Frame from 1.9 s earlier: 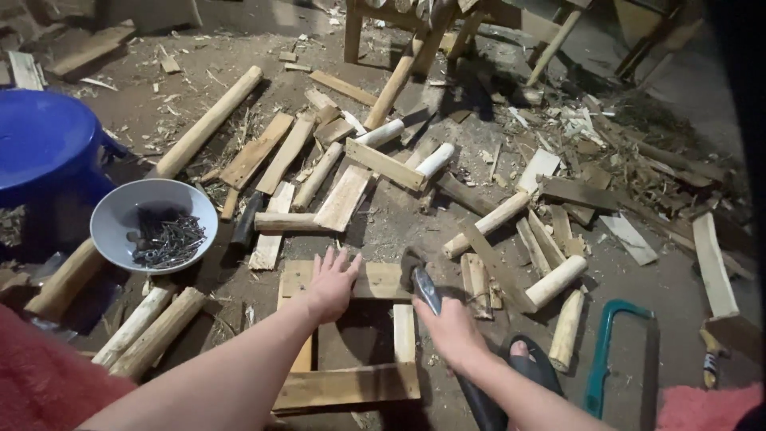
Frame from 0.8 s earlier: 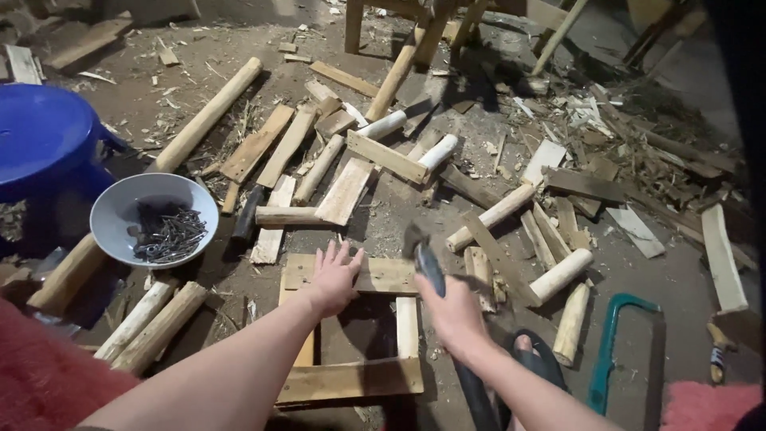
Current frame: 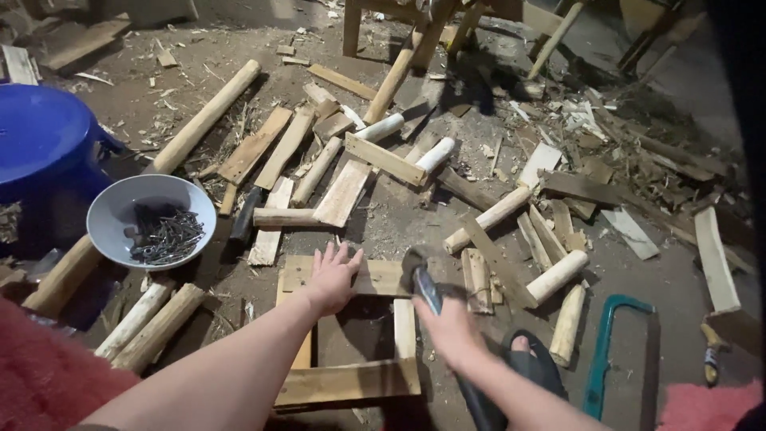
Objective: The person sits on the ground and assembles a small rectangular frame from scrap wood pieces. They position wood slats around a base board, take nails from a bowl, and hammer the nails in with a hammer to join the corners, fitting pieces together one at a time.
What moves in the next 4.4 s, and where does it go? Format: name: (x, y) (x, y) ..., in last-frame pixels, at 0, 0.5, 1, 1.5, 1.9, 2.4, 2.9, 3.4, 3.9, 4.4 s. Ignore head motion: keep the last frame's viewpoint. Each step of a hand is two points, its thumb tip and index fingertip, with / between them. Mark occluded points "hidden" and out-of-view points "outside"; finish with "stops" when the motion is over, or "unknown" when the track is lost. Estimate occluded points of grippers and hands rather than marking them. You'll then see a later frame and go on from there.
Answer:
claw hammer with black handle: (445, 329) (448, 316) (443, 335) (440, 333) (445, 336) (449, 326) (463, 326) (456, 339) stops
left hand: (354, 295)/(360, 252) (357, 294)/(360, 253) (349, 290)/(361, 251) (346, 291)/(358, 251) (260, 233)/(256, 234) (287, 274)/(275, 286) (309, 275)/(265, 279) (288, 274)/(266, 291) (292, 319)/(281, 325) (316, 346)/(272, 346)
right hand: (414, 306)/(428, 327) (416, 272)/(427, 301) (415, 299)/(428, 332) (416, 302)/(423, 340) (434, 335)/(437, 344) (433, 318)/(436, 324) (452, 297)/(480, 300) (396, 284)/(416, 267) (387, 309)/(419, 284) (397, 308)/(415, 302)

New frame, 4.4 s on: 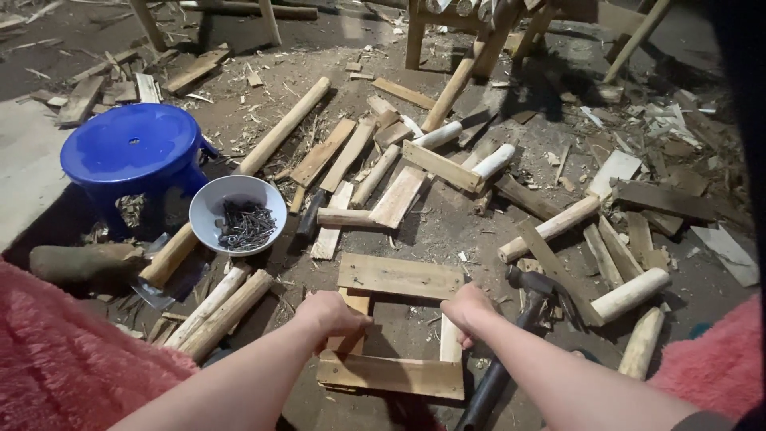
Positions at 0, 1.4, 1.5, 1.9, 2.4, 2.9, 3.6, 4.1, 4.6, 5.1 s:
rectangular wooden slat frame: (395, 326) (397, 325) (398, 325) (397, 326) (397, 324) (381, 321) (416, 325) (372, 308) (358, 288) (376, 308)
left hand: (373, 334)/(335, 332) (345, 275)/(333, 277) (341, 277)/(336, 282) (344, 282)/(338, 294) (354, 272)/(342, 294) (349, 254)/(352, 272) (410, 261)/(395, 253) (383, 193)/(377, 188) (404, 321)/(385, 305) (404, 372)/(397, 331)
right hand: (452, 310)/(470, 305) (465, 297)/(492, 279) (481, 289)/(518, 277) (476, 301)/(510, 282) (450, 324)/(460, 325) (446, 349)/(456, 357) (424, 230)/(424, 237) (438, 226)/(428, 245) (444, 268)/(431, 275) (470, 318)/(466, 323)

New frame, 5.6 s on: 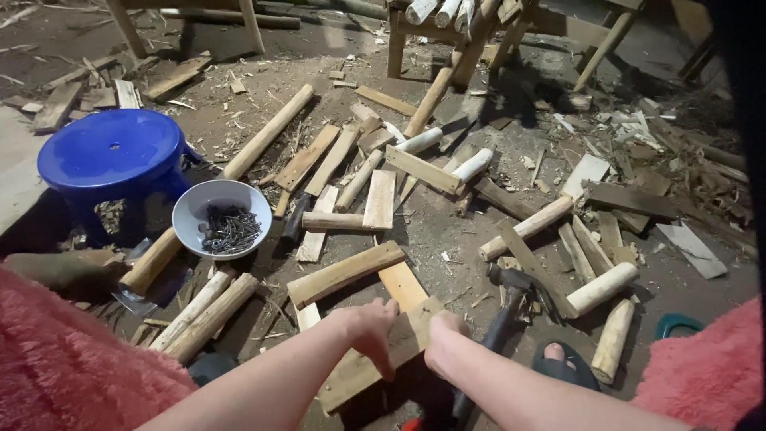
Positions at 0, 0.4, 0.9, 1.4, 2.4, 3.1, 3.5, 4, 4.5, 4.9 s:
rectangular wooden slat frame: (365, 321) (358, 311) (354, 308) (342, 315) (372, 302) stops
left hand: (387, 381)/(386, 315) (368, 357)/(381, 304) (311, 278)/(301, 278) (305, 313)/(266, 303) (338, 312)/(304, 301) (333, 313)/(307, 295) (338, 310)/(308, 289) (340, 310)/(307, 291) (336, 308)/(304, 292) (324, 290)/(306, 292)
right hand: (449, 319)/(437, 322) (435, 316)/(431, 307) (427, 315)/(424, 312) (413, 340)/(418, 349) (459, 318)/(450, 325) (458, 316)/(440, 335) (458, 297)/(447, 329) (452, 293)/(448, 327) (437, 306)/(451, 328) (443, 299)/(449, 305)

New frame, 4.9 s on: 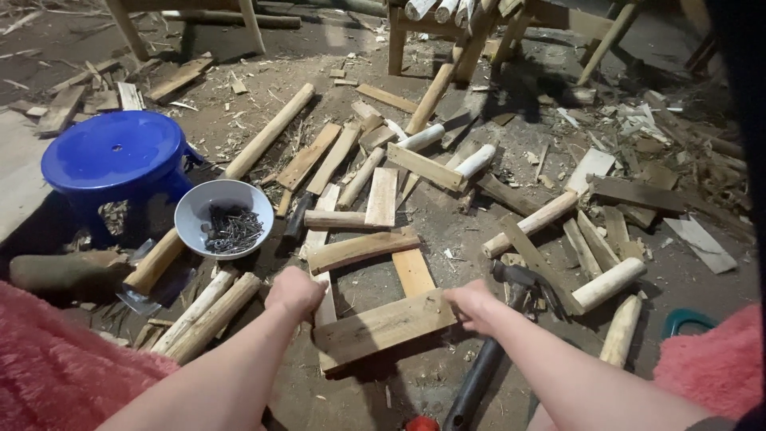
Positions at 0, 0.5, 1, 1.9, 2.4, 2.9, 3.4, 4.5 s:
claw hammer with black handle: (496, 340) (496, 340) (496, 340) (496, 340) (496, 340) (496, 340) (501, 336) (507, 306)
left hand: (325, 286)/(307, 289) (372, 357)/(376, 302) (379, 365)/(376, 307) (375, 307)/(370, 301) (399, 312)/(381, 325) (414, 316)/(391, 327) (417, 316)/(393, 324) (411, 315)/(393, 319)
right hand: (445, 296)/(451, 302) (438, 302)/(440, 301) (436, 305)/(439, 305) (435, 305)/(441, 298) (436, 303)/(443, 294) (439, 303)/(446, 295) (461, 307)/(469, 307) (471, 280)/(483, 282)

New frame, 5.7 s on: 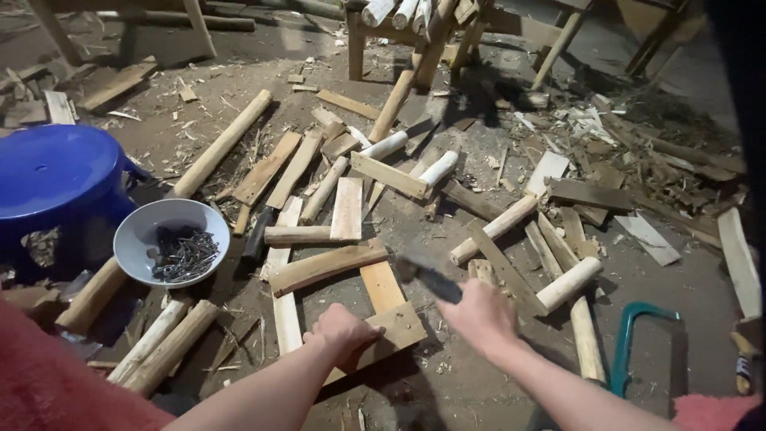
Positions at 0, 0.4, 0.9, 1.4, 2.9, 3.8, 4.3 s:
claw hammer with black handle: (473, 305) (468, 309) (463, 297) (463, 316) (460, 299) (473, 300) (483, 328)
left hand: (385, 338)/(357, 345) (382, 338)/(347, 340) (382, 342)/(345, 344) (380, 344)/(344, 348) (381, 337)/(342, 339) (379, 344)/(341, 347) (380, 341)/(347, 347)
right hand: (440, 294)/(456, 307) (434, 297)/(452, 311) (441, 289)/(449, 307) (436, 315)/(440, 295) (433, 287)/(433, 287) (452, 306)/(453, 288) (471, 341)/(460, 337)

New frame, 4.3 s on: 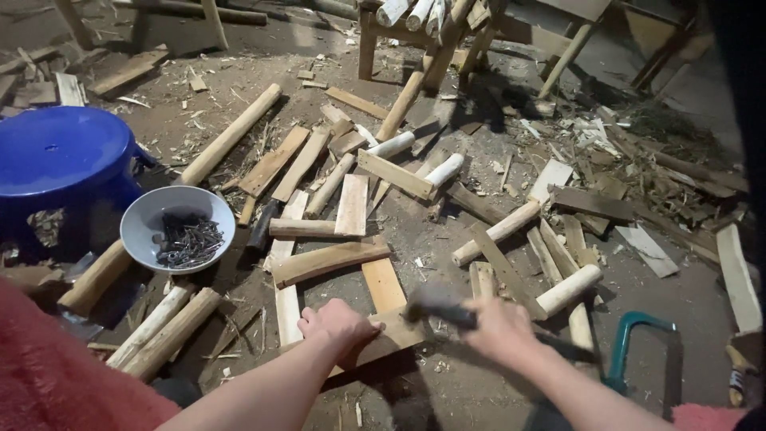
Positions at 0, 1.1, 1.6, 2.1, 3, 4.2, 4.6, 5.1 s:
claw hammer with black handle: (485, 323) (481, 322) (473, 325) (481, 329) (468, 301) (458, 311) stops
rectangular wooden slat frame: (342, 309) (340, 305) (332, 298) stops
left hand: (383, 331)/(350, 336) (379, 322)/(365, 338) (374, 310)/(360, 321) (380, 313)/(363, 309) (381, 316)/(363, 311) (377, 313)/(338, 306) (378, 323)/(326, 308) (371, 325)/(323, 305)
right hand: (473, 335)/(463, 331) (454, 329)/(460, 325) (437, 325)/(458, 328) (452, 327)/(452, 321) (438, 287)/(445, 291) (432, 310)/(446, 314) (441, 314)/(446, 318) (444, 308)/(450, 315)

